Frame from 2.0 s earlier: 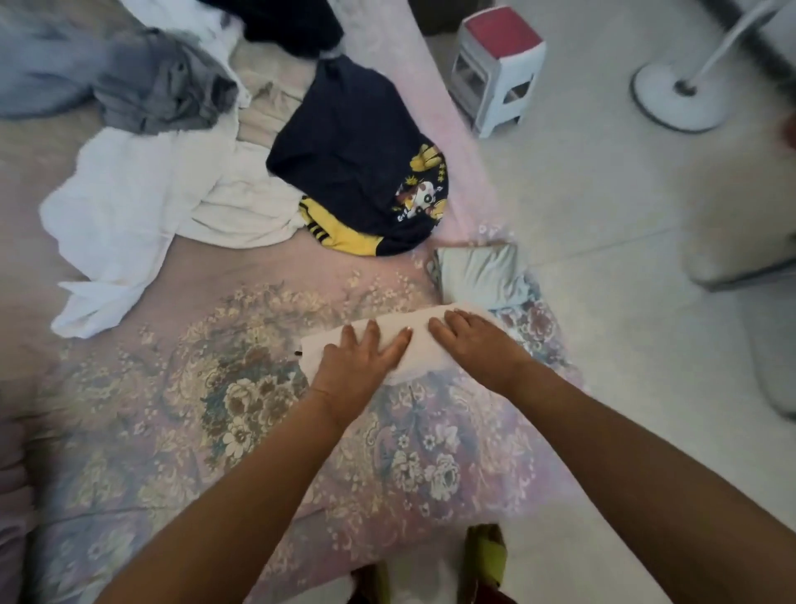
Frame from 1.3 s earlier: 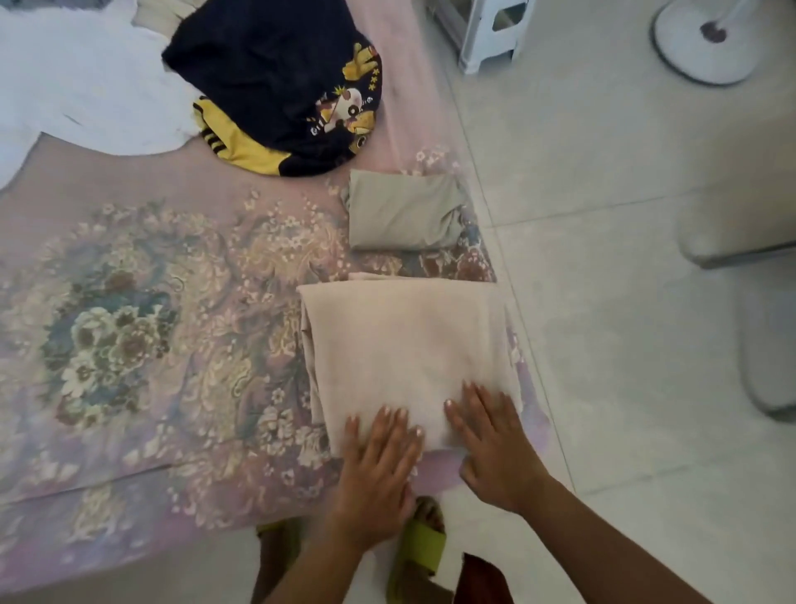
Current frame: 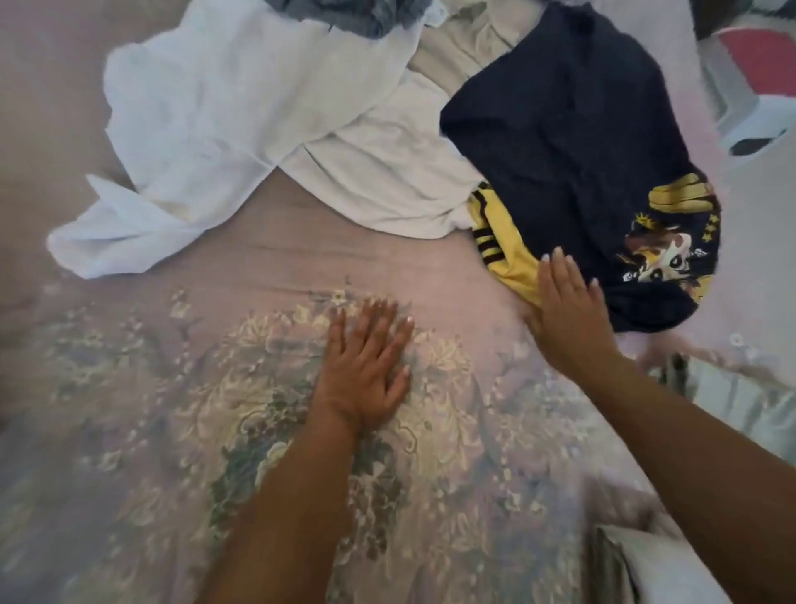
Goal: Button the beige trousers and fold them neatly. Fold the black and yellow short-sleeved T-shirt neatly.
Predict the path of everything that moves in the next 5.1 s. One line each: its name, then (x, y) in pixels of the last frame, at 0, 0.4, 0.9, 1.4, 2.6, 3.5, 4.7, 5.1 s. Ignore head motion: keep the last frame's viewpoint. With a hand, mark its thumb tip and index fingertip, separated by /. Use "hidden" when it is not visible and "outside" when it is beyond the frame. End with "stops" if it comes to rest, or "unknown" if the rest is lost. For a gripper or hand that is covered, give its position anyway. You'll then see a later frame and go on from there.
black and yellow T-shirt: (578, 174) (580, 166) (554, 204) (494, 350) (347, 440) (317, 431) (299, 457) (293, 466)
left hand: (400, 362)/(399, 316) (400, 359)/(403, 313) (400, 367)/(393, 320) (331, 534)/(357, 515) (229, 463)/(216, 403) (296, 376)/(313, 335) (248, 498)/(232, 506) (199, 562)/(193, 562)
right hand: (532, 299)/(551, 253) (587, 292)/(586, 269) (538, 377)/(534, 379) (446, 597)/(451, 562) (374, 348)/(378, 355) (382, 472)/(390, 437) (427, 489)/(434, 475) (435, 600)/(458, 601)

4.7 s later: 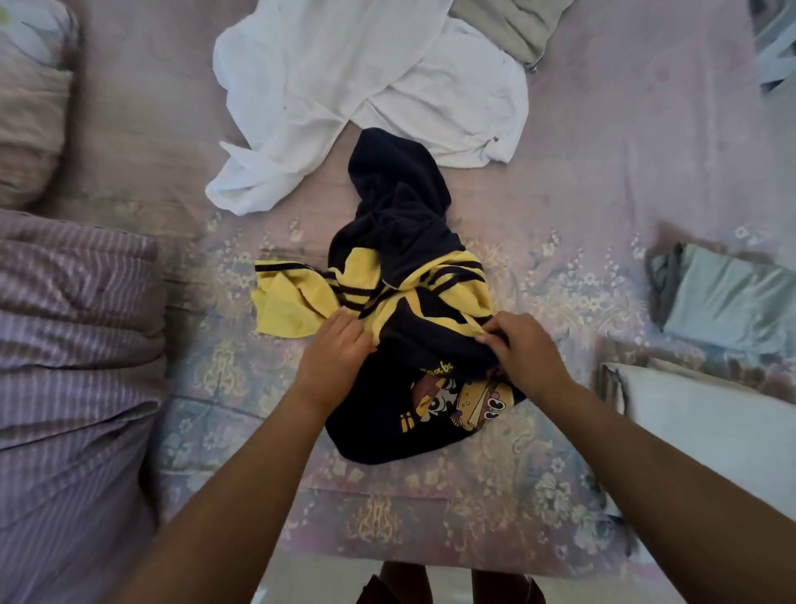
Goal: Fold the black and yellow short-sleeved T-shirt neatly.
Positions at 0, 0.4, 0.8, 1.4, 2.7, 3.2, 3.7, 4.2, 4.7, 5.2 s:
left hand: (370, 336)/(361, 340) (344, 374)/(344, 370) (398, 356)/(379, 320) (400, 330)/(371, 292) unknown
right hand: (480, 336)/(484, 330) (488, 391)/(502, 381) (488, 409)/(486, 391) (430, 308)/(427, 290) unknown

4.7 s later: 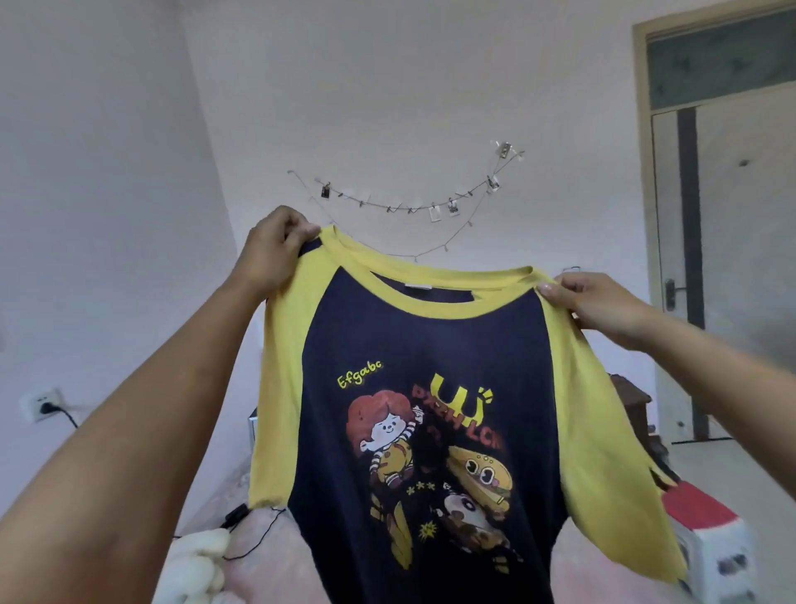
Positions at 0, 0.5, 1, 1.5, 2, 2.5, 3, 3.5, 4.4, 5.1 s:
black and yellow T-shirt: (433, 448) (425, 468) (430, 474) (437, 473) outside outside outside outside outside outside
left hand: (308, 226)/(305, 233) (296, 275)/(284, 285) (303, 280)/(283, 281) (300, 304)/(288, 309) (285, 364)/(274, 392) (269, 460)/(261, 498) outside outside outside outside
right hand: (535, 282)/(547, 302) (507, 235)/(520, 241) (522, 227)/(524, 231) (546, 230)/(549, 240) (548, 323)/(561, 332) (551, 411)/(566, 431) outside (478, 600)/(489, 598) outside outside

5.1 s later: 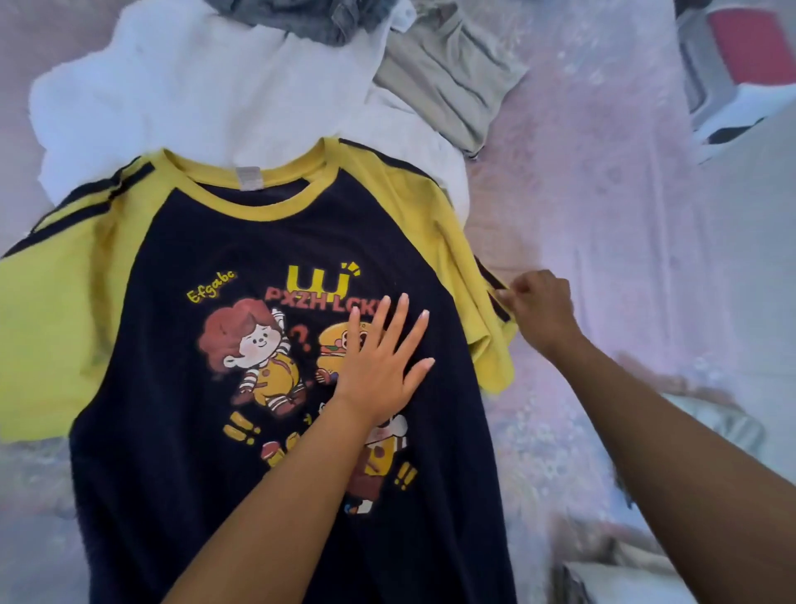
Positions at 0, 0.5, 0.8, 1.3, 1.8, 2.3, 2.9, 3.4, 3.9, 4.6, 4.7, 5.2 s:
black and yellow T-shirt: (284, 399) (299, 391) (306, 386) (302, 380) (306, 416) (306, 416) (311, 469) (301, 523) (312, 488) (298, 550) (302, 533) (296, 552)
left hand: (421, 358)/(415, 312) (490, 347)/(475, 304) (546, 345)/(568, 323) (565, 344)/(591, 307) (401, 382)/(381, 338) outside outside outside outside outside outside outside
right hand: (498, 291)/(503, 300) (565, 232)/(575, 252) (547, 235)/(566, 247) (570, 201)/(578, 225) (429, 337)/(430, 295) outside/(425, 552) outside outside outside outside outside outside

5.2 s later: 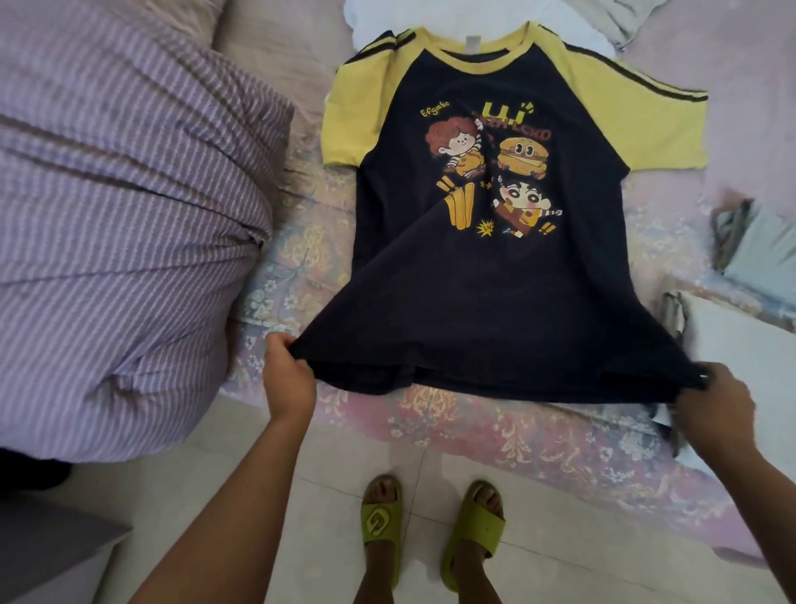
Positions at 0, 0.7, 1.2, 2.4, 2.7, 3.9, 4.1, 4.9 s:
black and yellow T-shirt: (494, 224) (491, 230) (488, 250) (492, 263) (498, 266) (510, 285) stops
left hand: (291, 370)/(295, 346) (241, 361)/(249, 337) (246, 414)/(264, 388) (239, 452)/(258, 417) (261, 438)/(279, 398) (420, 359)/(423, 323) (422, 359)/(423, 323) (411, 221)/(400, 200)
right hand: (691, 400)/(689, 384) (787, 447)/(763, 402) outside/(769, 449) outside/(756, 443) (790, 486)/(754, 463) (425, 220)/(429, 190) (425, 220)/(430, 190) (378, 106)/(383, 89)

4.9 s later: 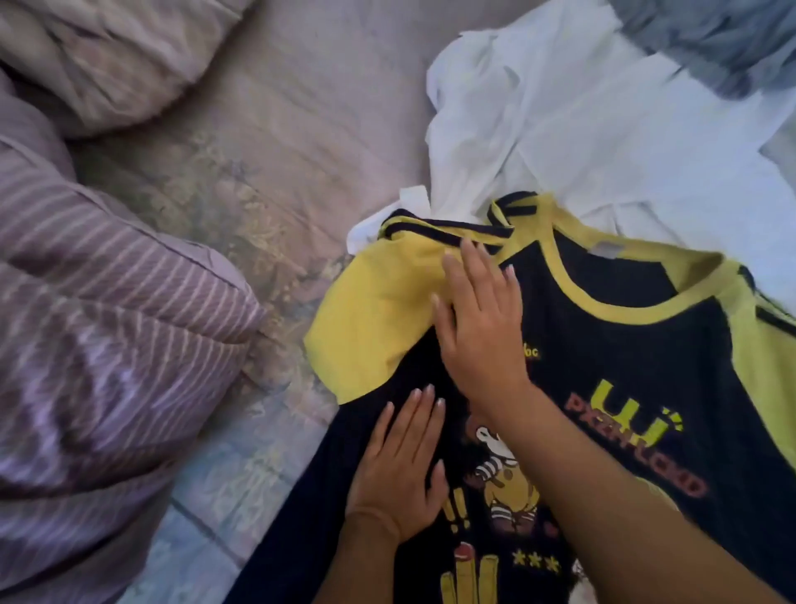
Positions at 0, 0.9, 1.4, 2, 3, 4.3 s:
black and yellow T-shirt: (553, 461) (531, 481) (516, 476) (511, 475) (540, 463) (543, 457)
left hand: (428, 467)/(422, 407) (430, 453)/(420, 408) (390, 336)/(348, 326) (548, 541)/(520, 488) (535, 546)/(521, 460) (544, 474)/(552, 421)
right hand: (432, 286)/(448, 249) (478, 395)/(454, 372) (578, 399)/(540, 392) (620, 430)/(602, 426) (589, 301)/(595, 277) (609, 344)/(633, 337)

